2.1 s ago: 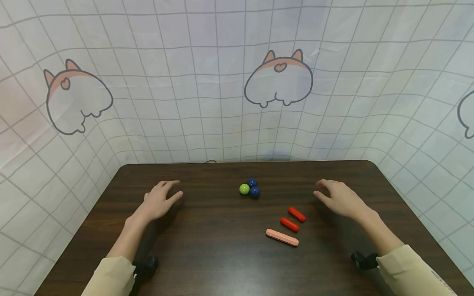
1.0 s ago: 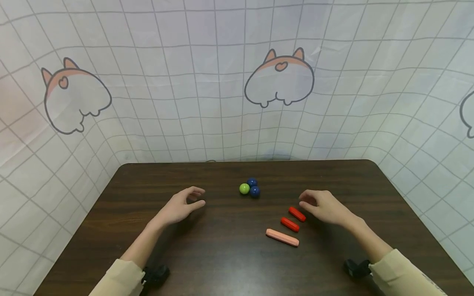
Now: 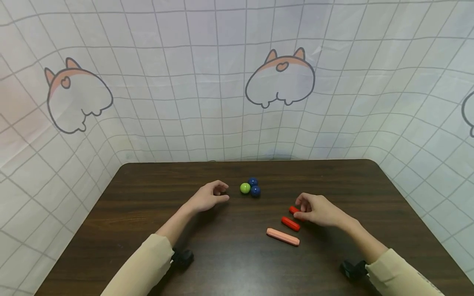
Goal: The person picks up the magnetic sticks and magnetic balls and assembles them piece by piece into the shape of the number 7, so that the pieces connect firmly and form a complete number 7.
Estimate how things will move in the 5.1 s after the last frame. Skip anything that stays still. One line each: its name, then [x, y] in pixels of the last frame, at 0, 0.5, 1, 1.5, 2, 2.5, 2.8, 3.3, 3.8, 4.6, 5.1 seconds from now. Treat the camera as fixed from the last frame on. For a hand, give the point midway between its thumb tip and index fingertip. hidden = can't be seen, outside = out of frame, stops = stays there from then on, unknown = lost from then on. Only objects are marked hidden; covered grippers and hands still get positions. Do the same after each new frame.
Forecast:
green magnetic ball: [245, 188] [245, 188] [245, 188] [245, 188] [245, 188] [241, 191] [239, 194] [237, 196] [235, 199] stops
short red magnetic stick: [297, 212] [297, 212] [298, 212] [297, 212] [297, 212] [297, 211] [295, 208] [287, 204] [276, 202] [261, 203] [255, 202]
left hand: [228, 190] [238, 186] [245, 182] [246, 185] [246, 186] [242, 189] [241, 191] [238, 193] [237, 197] [237, 199] [238, 200]
right hand: [293, 208] [292, 211] [292, 211] [292, 212] [293, 212] [294, 210] [292, 207] [284, 203] [273, 202] [259, 203] [254, 202]

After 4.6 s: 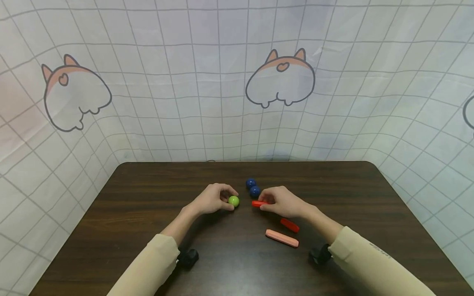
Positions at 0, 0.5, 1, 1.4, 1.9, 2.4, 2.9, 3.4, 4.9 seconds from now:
short red magnetic stick: [260, 204] [254, 203] [251, 203] stops
right hand: [258, 204] [253, 203] [251, 201] [251, 201] [252, 200] [260, 190] [258, 185] [254, 186] [262, 190]

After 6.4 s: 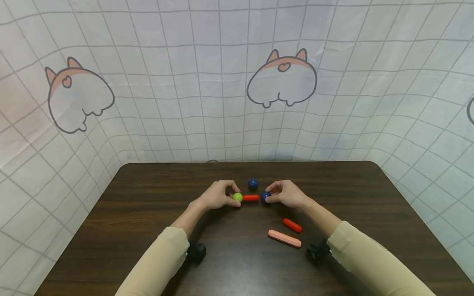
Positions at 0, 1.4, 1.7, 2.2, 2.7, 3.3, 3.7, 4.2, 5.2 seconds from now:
short red magnetic stick: [293, 225] [293, 225] [293, 225] [293, 225] [293, 225] [292, 225] [292, 224] [287, 218] [261, 220]
right hand: [264, 194] [264, 192] [267, 192] [281, 204] [286, 217] [286, 220] [287, 221] [281, 215] [257, 217]

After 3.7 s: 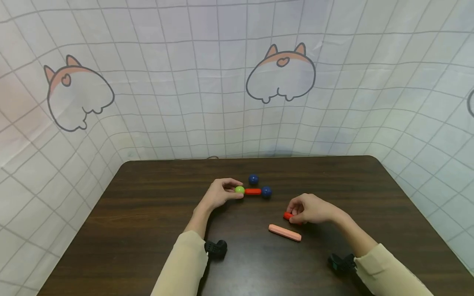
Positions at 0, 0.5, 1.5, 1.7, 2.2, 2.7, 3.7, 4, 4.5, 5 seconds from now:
short red magnetic stick: [292, 218] [287, 212] [261, 215] [257, 217] [247, 224] [242, 231] [242, 237] stops
right hand: [287, 215] [281, 209] [258, 212] [253, 213] [244, 220] [240, 227] [239, 234] [246, 228] [266, 220] [277, 223]

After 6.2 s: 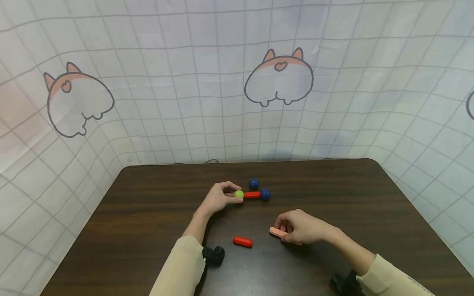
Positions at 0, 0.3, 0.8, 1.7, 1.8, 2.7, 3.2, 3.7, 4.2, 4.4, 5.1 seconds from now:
long peach magnetic stick: [285, 236] [284, 233] [281, 224] [275, 218] [274, 217] [268, 214] [266, 211] stops
right hand: [277, 232] [276, 229] [274, 217] [270, 207] [270, 207] [265, 206] [263, 204] stops

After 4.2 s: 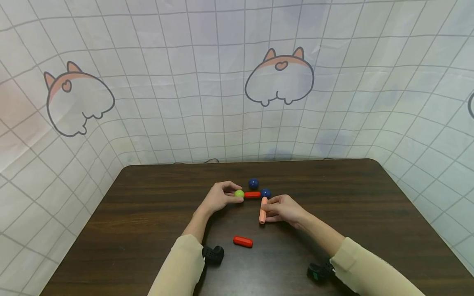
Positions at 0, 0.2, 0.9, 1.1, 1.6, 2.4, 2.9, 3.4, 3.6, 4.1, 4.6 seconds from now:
short red magnetic stick: [243, 242] [243, 242] [243, 242] [243, 242] [243, 242] [243, 242] [243, 242] [243, 241] [244, 240] [249, 234] [254, 232]
left hand: [242, 192] [242, 193] [237, 191] [234, 193] [235, 201] [240, 228] [245, 236] [245, 238] [247, 237] [251, 230] [255, 230]

